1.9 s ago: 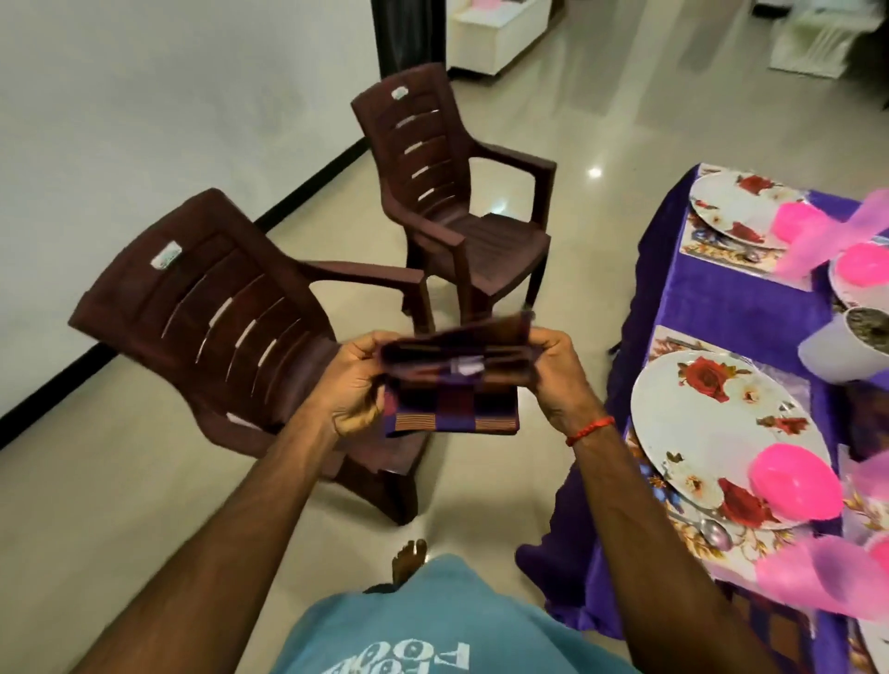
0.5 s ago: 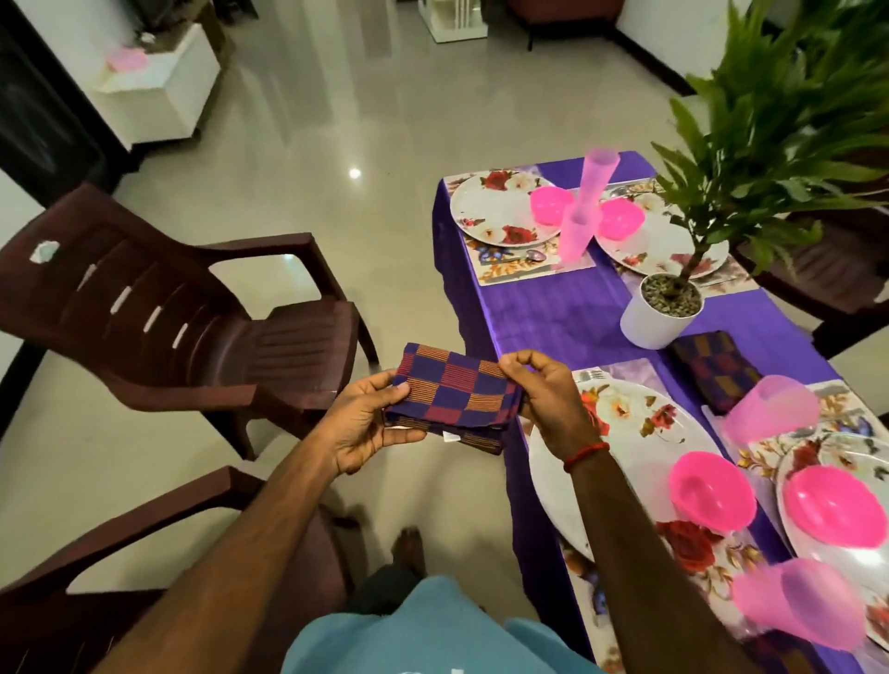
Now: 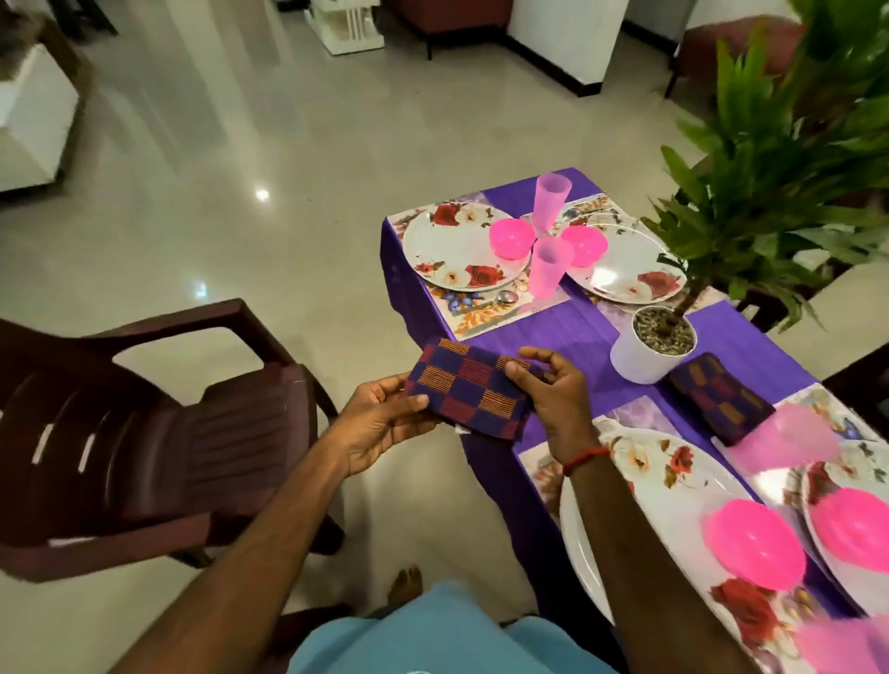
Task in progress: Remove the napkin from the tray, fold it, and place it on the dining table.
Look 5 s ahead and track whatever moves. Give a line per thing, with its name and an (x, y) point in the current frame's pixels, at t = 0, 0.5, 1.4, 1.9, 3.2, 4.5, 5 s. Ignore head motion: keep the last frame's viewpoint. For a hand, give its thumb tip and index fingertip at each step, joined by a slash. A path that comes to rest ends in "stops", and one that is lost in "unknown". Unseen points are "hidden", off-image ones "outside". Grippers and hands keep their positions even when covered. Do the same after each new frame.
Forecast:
purple and orange checkered napkin: (469, 388) (488, 331) (566, 307) (570, 297) (523, 235) hidden hidden
left hand: (427, 399)/(430, 380) (453, 343)/(459, 327) (527, 321)/(532, 314) (528, 302)/(531, 299) (387, 147)/(389, 144) (382, 88)/(395, 88) (434, 68)/(447, 68)
right hand: (507, 364)/(518, 355) (513, 361)/(545, 333) (576, 360)/(576, 353) (568, 348)/(583, 354) (403, 168)/(418, 154) (390, 101)/(412, 110) (443, 78)/(467, 87)

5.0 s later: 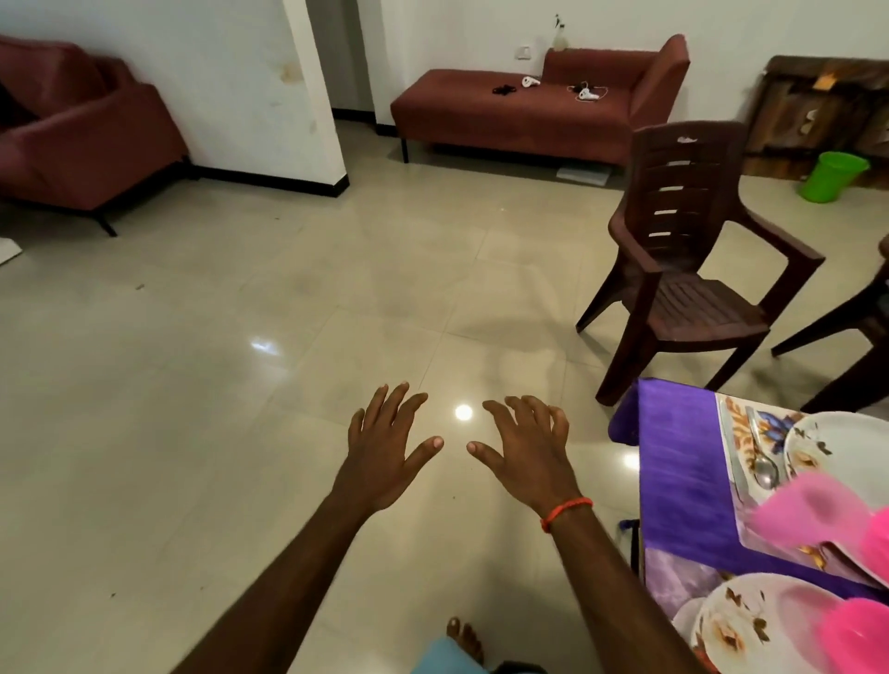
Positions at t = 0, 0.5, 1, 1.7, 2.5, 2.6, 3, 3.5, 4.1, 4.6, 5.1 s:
left hand: (436, 434)/(421, 394) (482, 340)/(472, 314) (529, 265)/(530, 252) (651, 220)/(656, 213) (781, 179)/(793, 194) (795, 182)/(806, 200) (852, 201)/(861, 214) outside outside outside outside
right hand: (472, 440)/(488, 405) (503, 360)/(520, 338) (553, 288)/(575, 278) (665, 227)/(688, 221) (785, 206)/(811, 215) (793, 209)/(822, 215) (866, 209)/outside outside outside outside outside

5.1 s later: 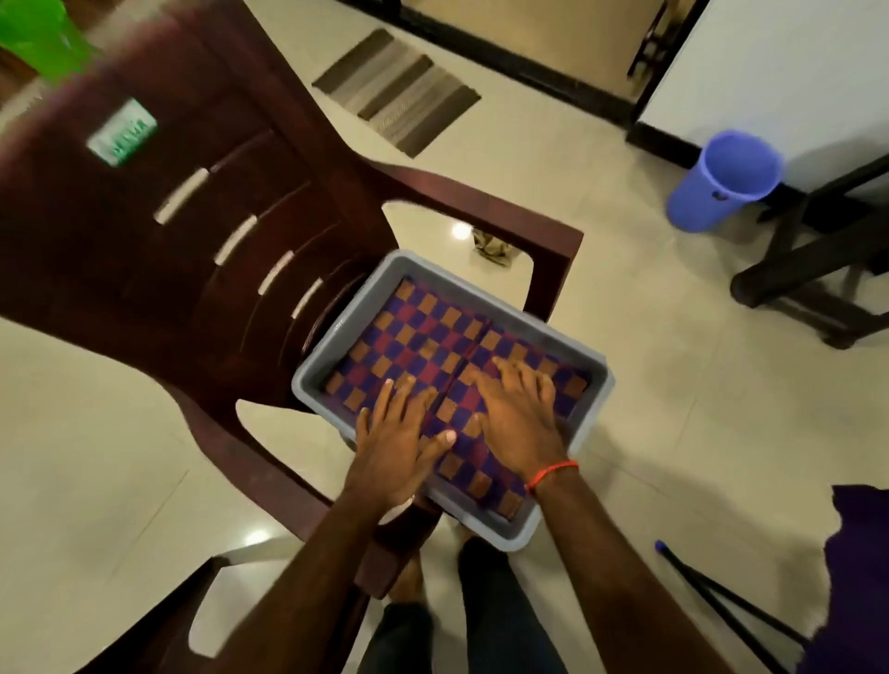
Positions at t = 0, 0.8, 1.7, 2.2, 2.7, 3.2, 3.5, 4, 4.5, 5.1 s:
purple and orange checkered napkin: (451, 389) (459, 395) (438, 384) (570, 452) outside hidden hidden hidden hidden hidden
left hand: (452, 429)/(427, 385) (457, 396)/(442, 386) (463, 334)/(447, 348) (557, 361)/(637, 369) (708, 603)/(746, 558) unknown
right hand: (477, 412)/(472, 365) (465, 373)/(460, 366) (510, 375)/(543, 342) (663, 490)/(579, 456) outside unknown

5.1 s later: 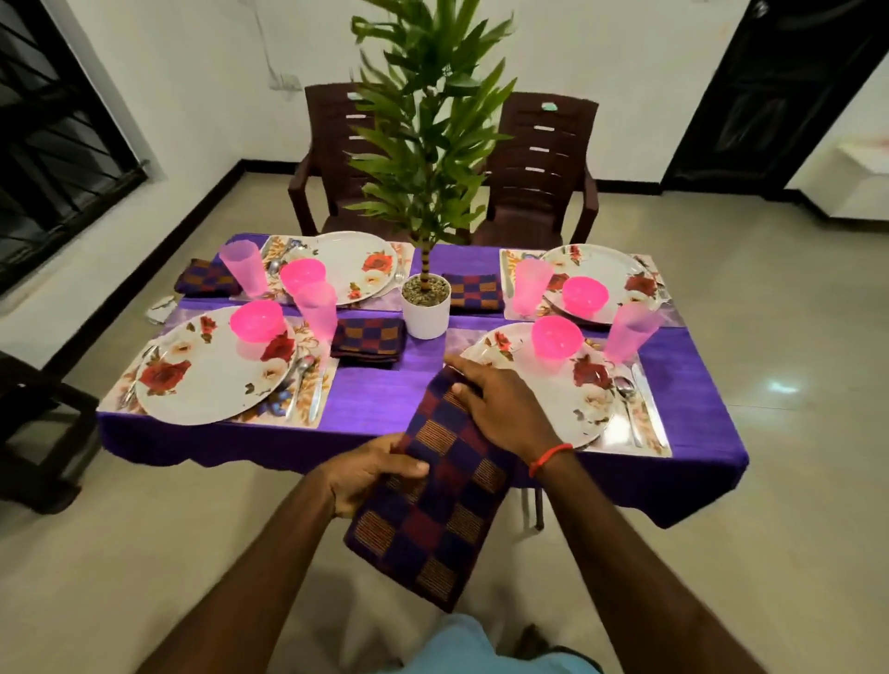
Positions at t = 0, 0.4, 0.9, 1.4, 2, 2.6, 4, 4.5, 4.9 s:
purple and orange checkered napkin: (435, 486) (512, 429) (598, 423) (661, 409) (703, 381) (709, 373) (672, 352) (677, 343) (681, 349)
left hand: (436, 480)/(451, 457) (517, 427)/(512, 407) (576, 418)/(577, 381) (623, 367)/(646, 357) (689, 372)/(676, 366) (700, 372)/(687, 372) (663, 368)/(652, 373) (656, 366)/(656, 368) (621, 373)/(619, 370)
right hand: (457, 383)/(447, 353) (575, 395)/(541, 425) (638, 420)/(633, 390) (697, 400)/(712, 393) (754, 354)/(725, 368) (731, 372)/(740, 358) (697, 346)/(696, 330) (692, 356)/(693, 351) (665, 384)/(658, 378)

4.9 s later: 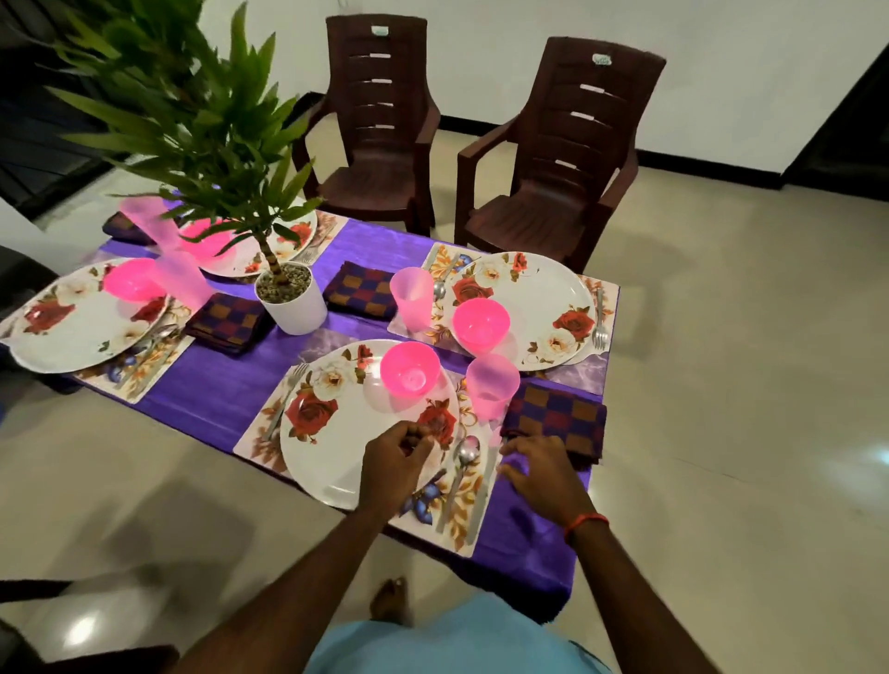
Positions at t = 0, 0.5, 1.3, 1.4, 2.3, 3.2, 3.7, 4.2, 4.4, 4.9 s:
left hand: (430, 441)/(428, 438) (352, 457)/(349, 448) (285, 448)/(276, 446) (285, 435)/(274, 438) (276, 418)/(271, 419) (275, 417)/(275, 418) (274, 418)/(274, 417) (279, 406)/(285, 389) (296, 411)/(303, 386) (313, 433)/(310, 401)
right hand: (497, 467)/(500, 455) (433, 483)/(444, 461) (421, 480)/(434, 456) (421, 481)/(438, 456) (449, 510)/(456, 498) (459, 505)/(478, 494) (466, 531)/(477, 517) (440, 492)/(447, 478) (415, 465)/(425, 443) (384, 431)/(394, 411)

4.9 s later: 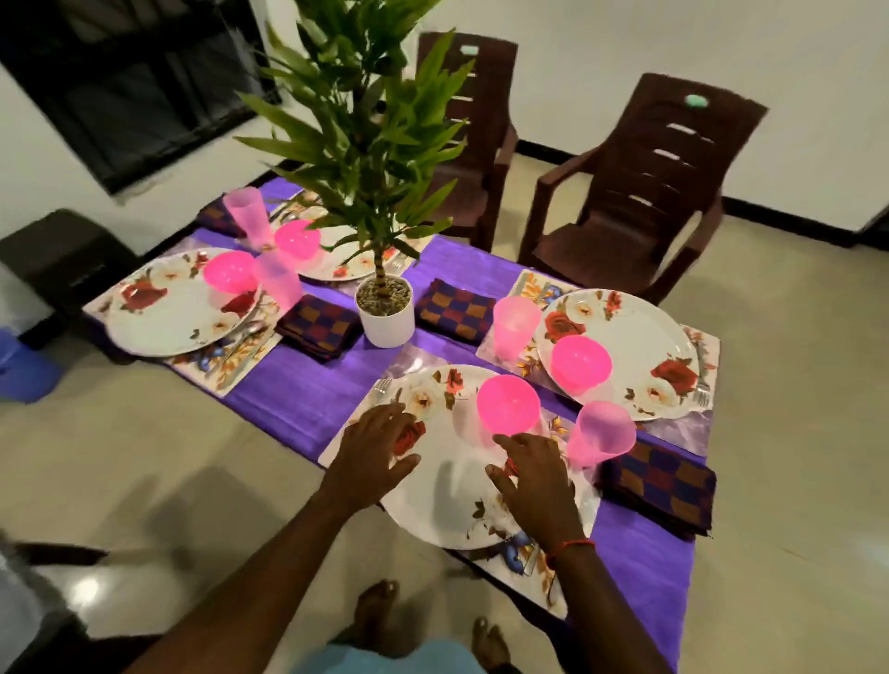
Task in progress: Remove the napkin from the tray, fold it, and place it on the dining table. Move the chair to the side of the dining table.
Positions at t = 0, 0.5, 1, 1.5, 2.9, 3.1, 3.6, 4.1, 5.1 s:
left hand: (417, 458)/(409, 422) (382, 537)/(354, 493) outside/(338, 654) outside unknown
right hand: (491, 466)/(496, 444) (447, 493)/(443, 467) (449, 628)/(438, 582) outside unknown

